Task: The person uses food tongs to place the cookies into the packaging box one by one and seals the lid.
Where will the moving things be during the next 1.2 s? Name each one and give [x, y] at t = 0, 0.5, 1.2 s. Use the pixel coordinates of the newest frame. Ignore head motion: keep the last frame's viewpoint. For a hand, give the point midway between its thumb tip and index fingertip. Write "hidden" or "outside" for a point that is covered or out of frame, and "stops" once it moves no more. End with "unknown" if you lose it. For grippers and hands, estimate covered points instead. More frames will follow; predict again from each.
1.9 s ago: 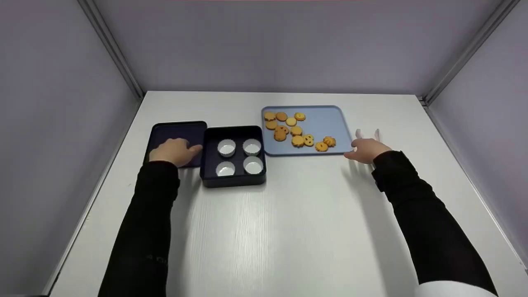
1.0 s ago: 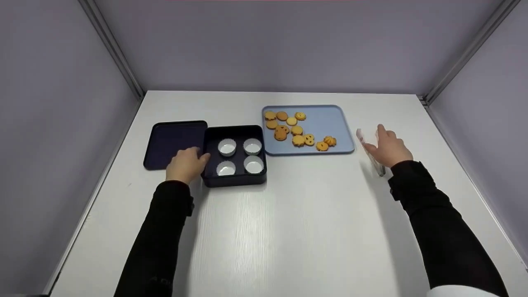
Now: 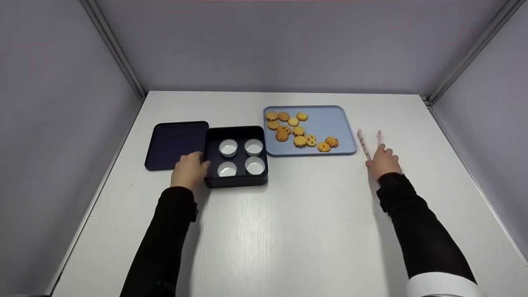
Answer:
dark square box with paper cups: [236, 157] [236, 157] [236, 168]
pink food tongs: [374, 149] [375, 147] [380, 133]
left hand: [203, 157] [201, 157] [201, 171]
right hand: [375, 153] [381, 155] [383, 140]

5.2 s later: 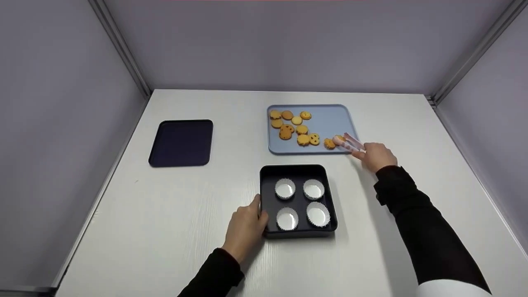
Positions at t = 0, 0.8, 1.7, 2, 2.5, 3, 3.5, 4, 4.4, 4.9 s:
pink food tongs: [353, 145] [353, 142] [336, 168] [333, 176] [333, 179] [332, 179] [332, 179] [331, 181] [332, 182] [329, 176]
swirled orange cookie: [339, 140] [338, 133] [311, 170] [311, 181] [313, 187] [313, 187] [308, 187] [308, 188] [308, 193] [308, 195]
right hand: [357, 151] [360, 148] [343, 170] [343, 180] [344, 183] [342, 183] [343, 182] [341, 183] [342, 184] [339, 177]

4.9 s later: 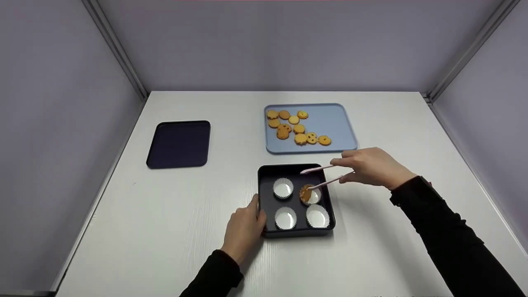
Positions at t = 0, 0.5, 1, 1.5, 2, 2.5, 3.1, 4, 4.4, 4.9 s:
pink food tongs: [327, 174] [344, 140] [339, 145] [337, 145] [336, 143] [328, 144] [311, 176] [304, 182] [303, 182] [306, 172]
round cookie with center dot: [324, 140] [324, 140] [324, 140] [325, 140] [323, 137] [308, 138] [287, 180] [282, 186] stops
right hand: [336, 175] [349, 146] [346, 156] [343, 155] [344, 152] [334, 150] [319, 180] [312, 186] [311, 187] [314, 176]

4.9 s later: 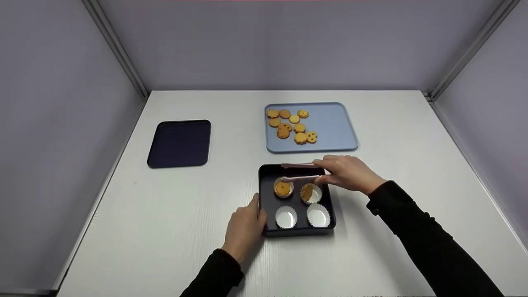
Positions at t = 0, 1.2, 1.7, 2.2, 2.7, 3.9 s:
pink food tongs: [306, 172] [330, 145] [328, 144] [325, 142] [325, 142] [332, 137]
right hand: [314, 176] [335, 151] [333, 152] [331, 146] [332, 147] [339, 145]

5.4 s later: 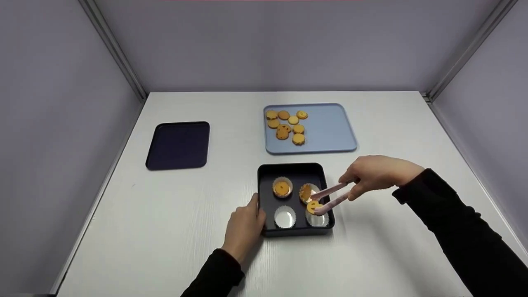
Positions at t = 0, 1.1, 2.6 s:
pink food tongs: [332, 196] [333, 199] [322, 135]
right hand: [349, 197] [346, 197] [329, 147]

